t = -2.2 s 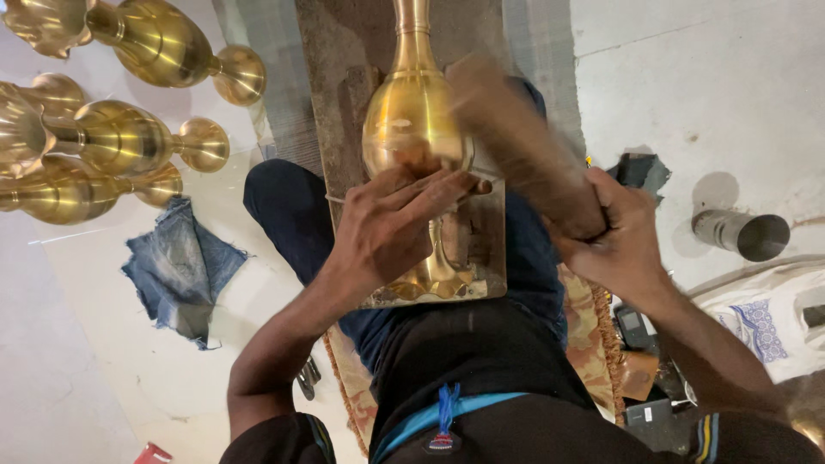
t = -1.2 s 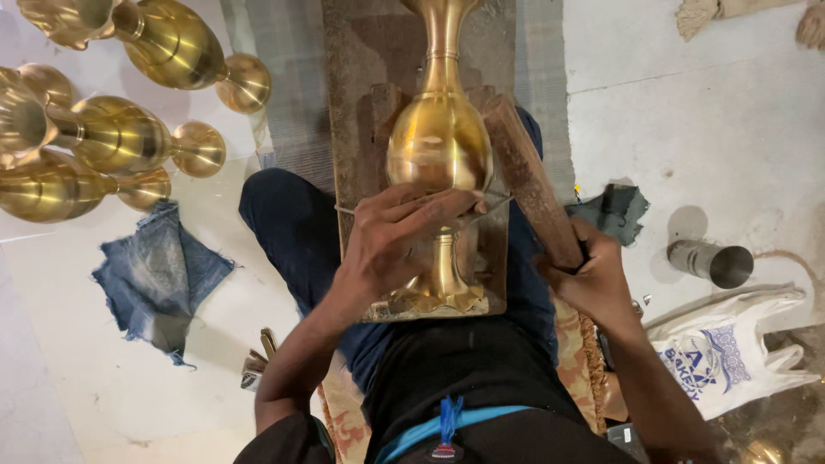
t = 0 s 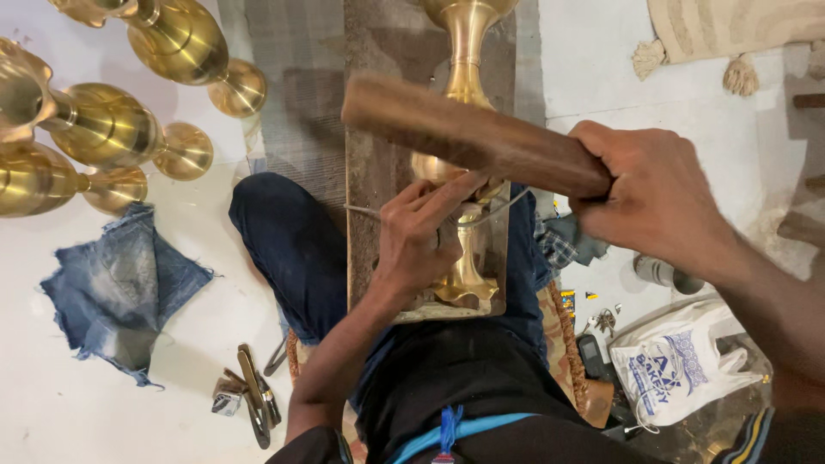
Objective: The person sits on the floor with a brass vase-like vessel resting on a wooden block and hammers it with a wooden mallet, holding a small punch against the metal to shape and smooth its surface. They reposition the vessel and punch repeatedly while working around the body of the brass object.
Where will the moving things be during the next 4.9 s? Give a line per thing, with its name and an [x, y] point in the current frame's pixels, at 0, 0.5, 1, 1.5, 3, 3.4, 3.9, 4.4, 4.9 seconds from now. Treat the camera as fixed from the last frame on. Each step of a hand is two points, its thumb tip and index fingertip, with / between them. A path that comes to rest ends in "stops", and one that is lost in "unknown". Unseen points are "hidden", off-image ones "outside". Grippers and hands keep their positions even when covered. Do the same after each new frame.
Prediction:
wooden mallet stick: [480, 137] [502, 140] [533, 96] [453, 160] [417, 160] [415, 157] [391, 314] [536, 191] [563, 221]
small metal punch: [482, 191] [470, 186] [473, 189] hidden hidden hidden [398, 199] [465, 213] [533, 201]
left hand: [450, 230]/[474, 172] [448, 213]/[466, 175] [447, 203]/[461, 182] [446, 199]/[446, 174] [439, 193]/[436, 174] [437, 193]/[438, 176] [406, 211]/[383, 186] [471, 233]/[448, 193] [482, 210]/[535, 184]
right hand: [578, 205]/[579, 172] [575, 213]/[572, 186] [564, 199]/[571, 171] [590, 195]/[578, 159] [547, 171]/[529, 126] [537, 163]/[518, 121] [492, 320]/[470, 278] [485, 276]/[496, 261] [525, 284]/[532, 277]

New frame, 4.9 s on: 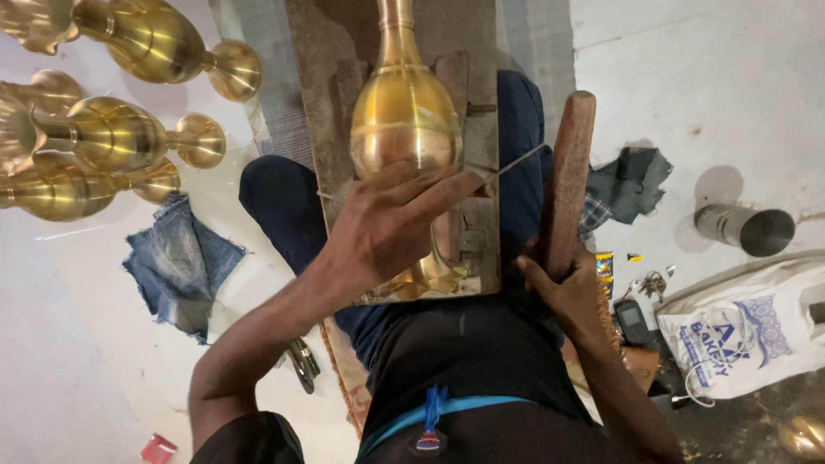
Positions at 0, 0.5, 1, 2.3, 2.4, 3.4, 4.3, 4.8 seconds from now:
wooden mallet stick: [567, 187] [529, 188] [512, 176] [563, 166] [510, 212] [473, 150] [426, 140] [415, 126]
small metal punch: [477, 189] [493, 186] hidden [424, 193] [407, 200] [416, 187] [396, 181] [386, 179]
left hand: [425, 201]/[470, 172] [434, 204]/[487, 167] [441, 219]/[475, 171] [419, 217]/[463, 195] [426, 219]/[462, 195] [419, 220]/[400, 173] [399, 217]/[394, 174] [376, 189]/[371, 161]
right hand: [521, 261]/[531, 251] [537, 250]/[555, 229] [548, 247]/[552, 227] [543, 236]/[553, 229] [552, 240]/[556, 224] [523, 223]/[522, 201] [549, 192]/[540, 151] [508, 193]/[500, 157]

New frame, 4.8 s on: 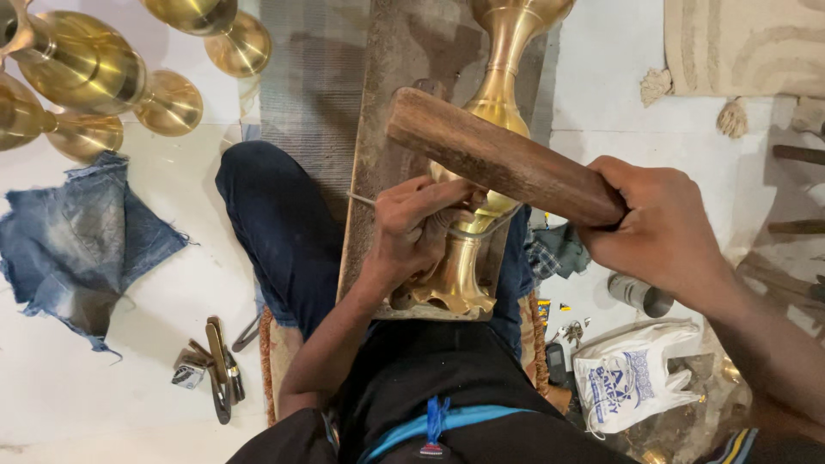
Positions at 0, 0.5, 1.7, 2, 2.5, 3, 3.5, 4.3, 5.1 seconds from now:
wooden mallet stick: [507, 159] [471, 179] [439, 127] [449, 160] [398, 302] [570, 205] [543, 221] [577, 203] [547, 177]
small metal punch: [472, 197] hidden [450, 187] [428, 189] [395, 192] [431, 228] [531, 209] [535, 219] [511, 211]
brass vase: [490, 129] [490, 129] [490, 129] [490, 129] [490, 129] [483, 150] [494, 150] stops
left hand: [451, 204]/[470, 178] [452, 206]/[463, 197] [448, 199]/[446, 184] [447, 195]/[444, 183] [406, 212]/[384, 188] [441, 248]/[412, 209] [494, 232]/[540, 194] [482, 234]/[537, 209] [472, 217]/[515, 193]
right hand: [584, 232]/[582, 202] [596, 218]/[602, 187] [567, 179]/[569, 143] [580, 174]/[573, 137] [495, 320]/[485, 292] [486, 287]/[494, 277] [498, 286]/[507, 280] [578, 260]/[593, 250] [545, 256]/[552, 239]

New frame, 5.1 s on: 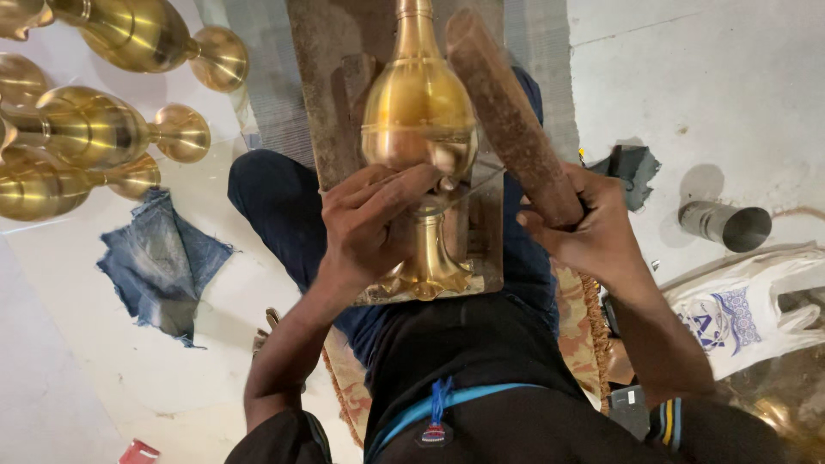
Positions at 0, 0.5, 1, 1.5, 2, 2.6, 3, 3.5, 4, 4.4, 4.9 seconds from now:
wooden mallet stick: [513, 122] [531, 115] [430, 140] [470, 97] [438, 156] [444, 93] [622, 253] [558, 209] [530, 201] [591, 199] [584, 148]
small metal punch: [442, 184] [457, 183] [449, 179] [442, 174] [405, 167] [365, 159] [322, 186] [509, 128] [527, 152] [525, 164] [522, 136]
brass vase: [418, 124] [418, 124] [418, 124] [418, 124] [418, 124] [418, 124] [422, 121] [441, 104] stops
left hand: [407, 199]/[433, 166] [425, 217]/[440, 172] [419, 222]/[432, 162] [417, 207]/[426, 159] [420, 209]/[426, 168] [384, 179]/[355, 154] [329, 192]/[304, 157] [466, 163]/[525, 98] [479, 144]/[541, 129] [480, 151]/[541, 137] [458, 161]/[517, 122]
right hand: [526, 218]/[533, 196] [572, 199]/[584, 177] [550, 188]/[545, 149] [539, 176]/[544, 157] [553, 184]/[543, 153] [524, 173]/[532, 149] [487, 261]/[504, 250] [493, 259]/[505, 246] [522, 245]/[542, 233] [540, 251]/[550, 246] [602, 222]/[611, 214]

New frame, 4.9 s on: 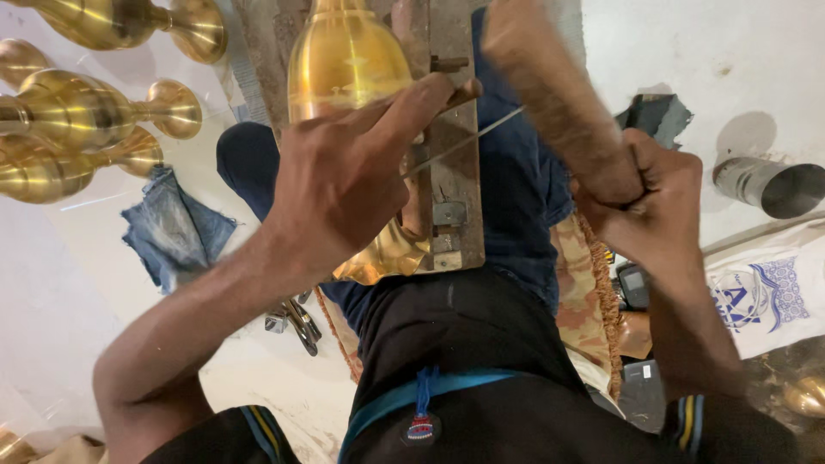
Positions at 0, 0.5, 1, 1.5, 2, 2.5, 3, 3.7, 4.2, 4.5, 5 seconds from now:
wooden mallet stick: [563, 103] [541, 134] [528, 183] [593, 165] [541, 144] [660, 98] [609, 98] [547, 171] [622, 165] [550, 143] [590, 94]
small metal punch: [456, 97] [464, 112] [477, 143] [458, 126] [465, 118] [434, 122] [409, 134] [445, 132] [453, 130] [451, 113] [408, 120]
left hand: [389, 131]/[442, 80] [394, 144]/[443, 106] [409, 135]/[465, 116] [402, 130]/[472, 102] [396, 128]/[453, 101] [380, 147]/[418, 106] [367, 162]/[381, 115] [401, 120]/[472, 105] [393, 125]/[459, 104] [381, 125]/[434, 105] [355, 167]/[374, 110]
right hand: [584, 191]/[594, 183] [564, 219]/[572, 208] [513, 237]/[524, 233] [520, 227]/[534, 221] [545, 218]/[555, 213] [592, 205]/[601, 180] [595, 199]/[618, 191] [517, 238]/[533, 231] [546, 221]/[554, 215] [570, 220]/[570, 203] [594, 192]/[603, 169]

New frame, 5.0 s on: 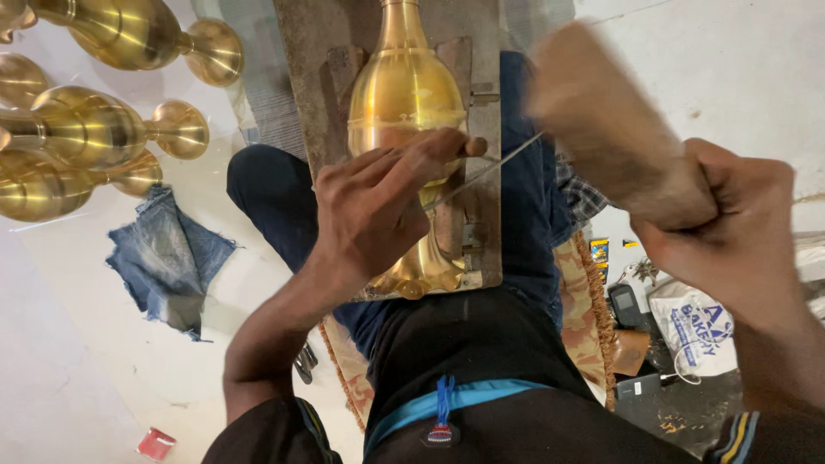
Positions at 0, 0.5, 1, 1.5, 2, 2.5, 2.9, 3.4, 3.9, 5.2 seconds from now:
wooden mallet stick: [619, 131] [587, 123] [556, 195] [603, 181] [677, 112] [516, 129] [567, 78] [625, 142] [607, 137] [498, 92]
small metal punch: [469, 148] [461, 148] [485, 132] [493, 153] [484, 136] [457, 136] [438, 136] [484, 142] [479, 136] [410, 141]
left hand: [409, 190]/[445, 138] [418, 174]/[439, 132] [427, 150]/[497, 110] [434, 136]/[515, 124] [438, 156]/[486, 115] [418, 194]/[405, 137] [413, 174]/[416, 120] [423, 139]/[505, 114] [422, 140]/[498, 110] [405, 164]/[407, 128]
right hand: [623, 217]/[631, 196] [625, 212]/[631, 178] [553, 251]/[560, 242] [573, 224]/[584, 227] [614, 195]/[625, 179] [639, 184]/[659, 134] [612, 185]/[635, 151] [571, 221]/[587, 216] [604, 200]/[621, 199] [618, 152]/[640, 110]

